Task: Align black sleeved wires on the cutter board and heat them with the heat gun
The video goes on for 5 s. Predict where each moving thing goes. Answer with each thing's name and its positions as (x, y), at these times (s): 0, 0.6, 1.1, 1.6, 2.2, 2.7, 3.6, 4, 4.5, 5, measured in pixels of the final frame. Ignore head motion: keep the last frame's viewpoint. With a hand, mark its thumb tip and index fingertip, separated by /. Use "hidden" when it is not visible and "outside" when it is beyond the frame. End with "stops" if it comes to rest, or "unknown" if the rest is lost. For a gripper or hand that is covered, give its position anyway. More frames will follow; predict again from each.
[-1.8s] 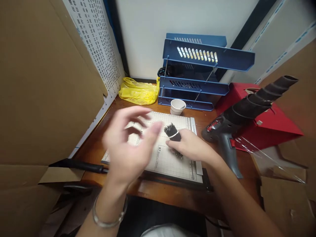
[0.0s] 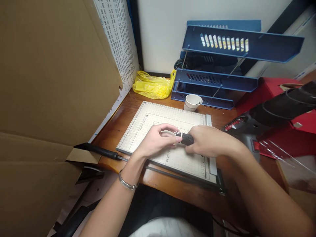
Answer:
large bundle of black sleeved wires: (188, 139) (188, 142) (189, 140) (189, 142) (191, 138) (200, 147) (202, 140) (198, 128) (184, 140) (181, 129)
white rubber band: (181, 138) (179, 139) (180, 137) (179, 137) (172, 132) (179, 115) hidden hidden hidden hidden
left hand: (185, 141)/(181, 130) (184, 144)/(182, 135) (185, 144)/(185, 134) (183, 143)/(182, 134) (174, 129)/(175, 131) (180, 112)/(181, 114) (193, 70)/(197, 70) (195, 79)/(193, 91) (193, 133)/(196, 155) (189, 140)/(186, 143)
right hand: (189, 147)/(197, 148) (190, 150)/(195, 151) (190, 147)/(196, 149) (191, 147)/(197, 150) (193, 145)/(201, 147) (200, 153)/(207, 157) (203, 146)/(209, 149) (195, 130)/(198, 134) (182, 128)/(178, 133) (182, 129)/(174, 117)

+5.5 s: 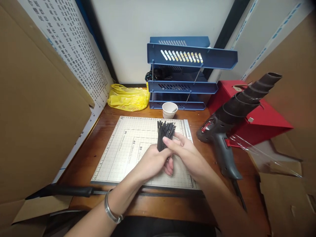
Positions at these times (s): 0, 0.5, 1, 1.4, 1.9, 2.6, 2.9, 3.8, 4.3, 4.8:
large bundle of black sleeved wires: (164, 138) (175, 140) (177, 140) (171, 135) (175, 133) (180, 130) (183, 127) (130, 94) (133, 96) (132, 103)
left hand: (175, 148)/(174, 165) (185, 158)/(187, 155) (185, 159)/(176, 159) (162, 141)/(163, 138) (163, 143)/(164, 136) (163, 144)/(159, 134) (160, 140)/(157, 130) unknown
right hand: (164, 139)/(166, 135) (165, 136)/(167, 138) (168, 129)/(170, 139) (168, 140)/(170, 137) (171, 138)/(173, 135) (176, 133)/(178, 131) (175, 127)/(174, 126) (120, 94)/(125, 96) (126, 98)/(130, 100) (128, 99)/(132, 99)

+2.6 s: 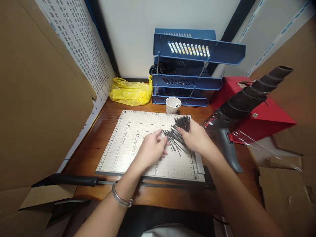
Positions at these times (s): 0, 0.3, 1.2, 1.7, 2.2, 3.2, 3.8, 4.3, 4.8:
large bundle of black sleeved wires: (184, 124) (187, 121) (133, 87) (136, 91) (134, 97) (134, 98) (136, 98) (136, 98) (138, 99)
right hand: (179, 127)/(181, 125) (179, 121)/(178, 120) (123, 87)/(128, 90) (128, 92)/(132, 94) (130, 93)/(134, 93) (134, 93)/(139, 92) (187, 142)/(188, 143) (182, 142)/(182, 144) (184, 143)/(182, 140)

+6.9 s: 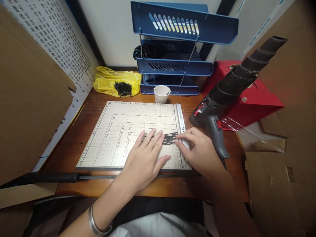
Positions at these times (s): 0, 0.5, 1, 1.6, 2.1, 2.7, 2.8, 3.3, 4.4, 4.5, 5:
small bunch of black sleeved wires: (162, 139) (164, 138) (167, 138) (167, 137) (167, 139) (169, 140) (169, 140) stops
left hand: (170, 157)/(166, 135) (176, 157)/(171, 136) (179, 156)/(174, 138) (181, 151)/(176, 132) (172, 161)/(167, 139) (177, 164)/(171, 143) (181, 165)/(173, 143) (183, 160)/(175, 140) (182, 149)/(174, 131) (180, 148)/(172, 129) (182, 147)/(176, 131)
right hand: (177, 140)/(175, 139) (179, 140)/(177, 141) (182, 136)/(179, 137) (182, 134)/(178, 135) (181, 140)/(178, 141) (183, 142)/(180, 144) (183, 143)/(180, 144) (182, 140)/(180, 142) (187, 137)/(185, 139) (183, 135)/(181, 136) (183, 131)/(178, 131)

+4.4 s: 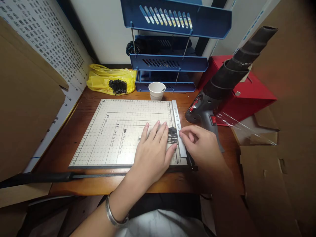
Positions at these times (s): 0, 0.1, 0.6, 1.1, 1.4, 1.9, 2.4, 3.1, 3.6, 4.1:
left hand: (176, 145)/(169, 127) (174, 143)/(167, 126) (176, 143)/(171, 127) (177, 146)/(172, 129) (178, 147)/(172, 128) (172, 152)/(170, 133) (178, 155)/(173, 135) (180, 158)/(173, 137) (182, 161)/(173, 137) (184, 158)/(169, 131)
right hand: (182, 133)/(180, 135) (178, 131)/(176, 132) (178, 127)/(174, 128) (179, 127)/(175, 129) (183, 127)/(180, 129) (179, 144)/(177, 134) (181, 139)/(180, 132) (179, 139)/(177, 131) (179, 137)/(177, 133) (175, 127)/(172, 128)

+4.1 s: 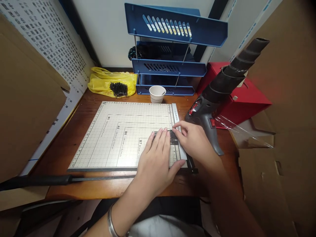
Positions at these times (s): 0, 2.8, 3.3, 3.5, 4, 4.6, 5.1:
small bunch of black sleeved wires: (166, 137) (171, 140) (170, 139) (170, 140) (171, 141) stops
left hand: (184, 160)/(170, 133) (175, 150)/(171, 132) (175, 150)/(171, 132) unknown

